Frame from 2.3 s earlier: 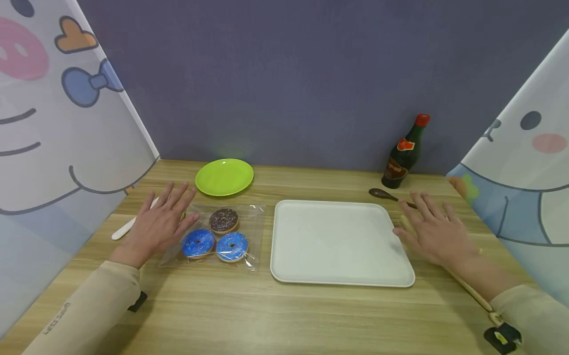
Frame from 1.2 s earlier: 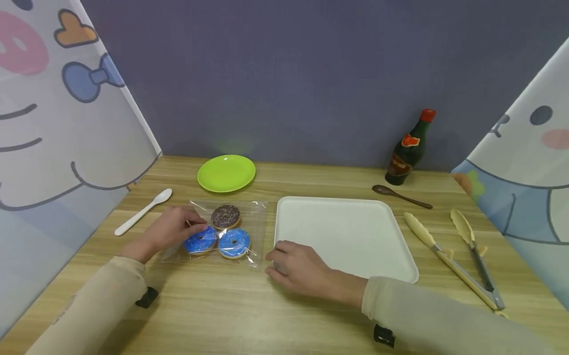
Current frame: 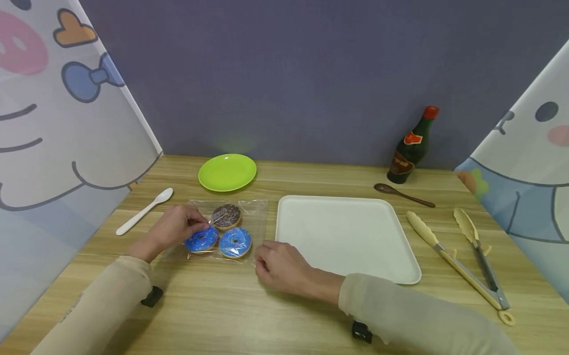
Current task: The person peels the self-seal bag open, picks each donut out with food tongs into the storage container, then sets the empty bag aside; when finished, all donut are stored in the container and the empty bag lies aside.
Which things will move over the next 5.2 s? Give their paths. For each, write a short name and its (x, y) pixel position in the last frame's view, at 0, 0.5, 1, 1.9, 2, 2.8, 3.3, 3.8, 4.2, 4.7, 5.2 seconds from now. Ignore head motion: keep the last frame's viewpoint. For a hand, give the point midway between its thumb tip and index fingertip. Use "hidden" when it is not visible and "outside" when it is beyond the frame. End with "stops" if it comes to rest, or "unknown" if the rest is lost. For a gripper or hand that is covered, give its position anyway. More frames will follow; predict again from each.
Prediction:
right hand: (260, 271) (274, 274) (269, 254) (270, 230) (273, 230) (262, 221) (268, 218) (277, 215) (271, 229) (272, 236) (290, 239)

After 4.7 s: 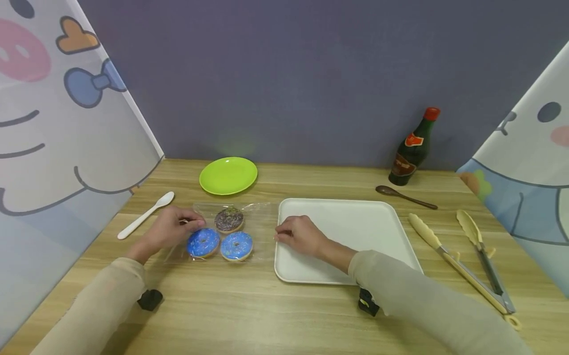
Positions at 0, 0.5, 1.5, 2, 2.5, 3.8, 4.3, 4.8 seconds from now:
yellow and steel food tongs: (467, 259) (467, 259) (467, 259) (464, 256) (456, 251) (332, 243) (313, 240) (299, 240)
right hand: (273, 239) (291, 242) (483, 271) (486, 288) (478, 273) (349, 252) (324, 248) (312, 244)

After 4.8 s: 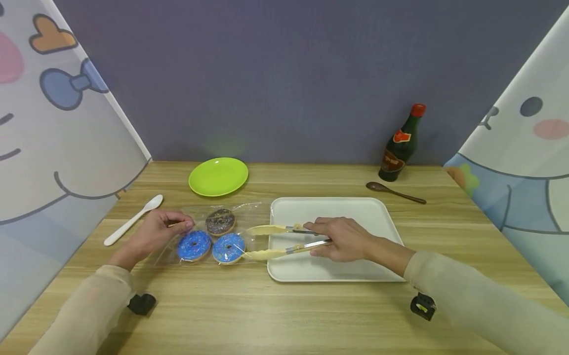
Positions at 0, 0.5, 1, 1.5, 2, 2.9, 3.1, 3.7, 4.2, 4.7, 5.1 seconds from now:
light blue sprinkled donut: (229, 248) (229, 248) (227, 250) (229, 246) (248, 234) (293, 222) (296, 220) stops
yellow and steel food tongs: (293, 241) (285, 240) (282, 241) (285, 242) (303, 240) (345, 237) (347, 235) (348, 235) (358, 243) (344, 261) (323, 255)
right hand: (307, 244) (299, 241) (296, 244) (299, 247) (319, 248) (363, 245) (365, 244) (366, 244) (377, 255) (360, 272) (338, 268)

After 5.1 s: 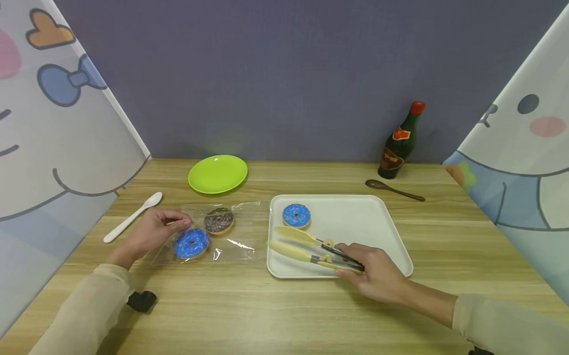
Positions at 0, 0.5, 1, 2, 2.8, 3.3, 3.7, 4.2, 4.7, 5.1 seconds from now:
chocolate sprinkled donut: (219, 221) (219, 221) (219, 221) (219, 220) (225, 227) (242, 232) (261, 236) (294, 243) (323, 231) (331, 223)
yellow and steel food tongs: (321, 252) (295, 246) (276, 239) (265, 236) (271, 242) (292, 249) (315, 255) (347, 267) (376, 262) (381, 252)
right hand: (336, 265) (309, 256) (288, 246) (274, 245) (284, 252) (308, 260) (332, 269) (367, 283) (399, 281) (403, 270)

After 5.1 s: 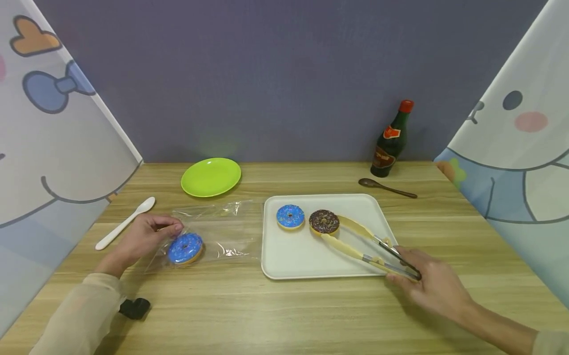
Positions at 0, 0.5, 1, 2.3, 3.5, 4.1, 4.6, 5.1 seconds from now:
yellow and steel food tongs: (374, 250) (374, 242) (374, 243) (334, 264) (272, 244) (250, 243) (243, 245) (241, 245)
right hand: (396, 268) (395, 258) (396, 258) (352, 278) (288, 251) (263, 248) (255, 248) (252, 249)

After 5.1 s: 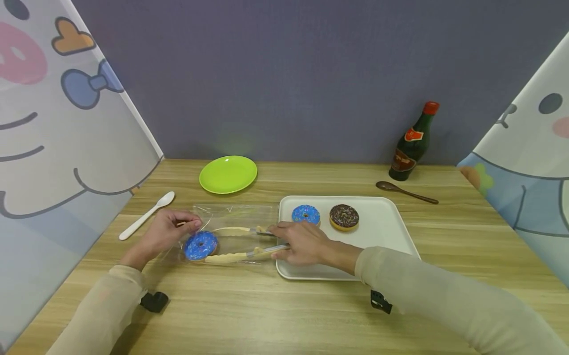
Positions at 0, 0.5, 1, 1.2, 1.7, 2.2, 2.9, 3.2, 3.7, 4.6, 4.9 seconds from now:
darker blue sprinkled donut: (201, 246) (209, 240) (229, 236) (240, 236) (265, 237) (295, 246) (346, 243) (373, 236) stops
yellow and steel food tongs: (256, 243) (263, 242) (283, 244) (294, 247) (322, 256) (356, 269) (409, 276) (435, 269) (443, 273) (429, 261) (428, 259)
right hand: (267, 247) (275, 248) (297, 251) (309, 255) (340, 267) (376, 284) (436, 296) (464, 295) (475, 297) (456, 279) (456, 277)

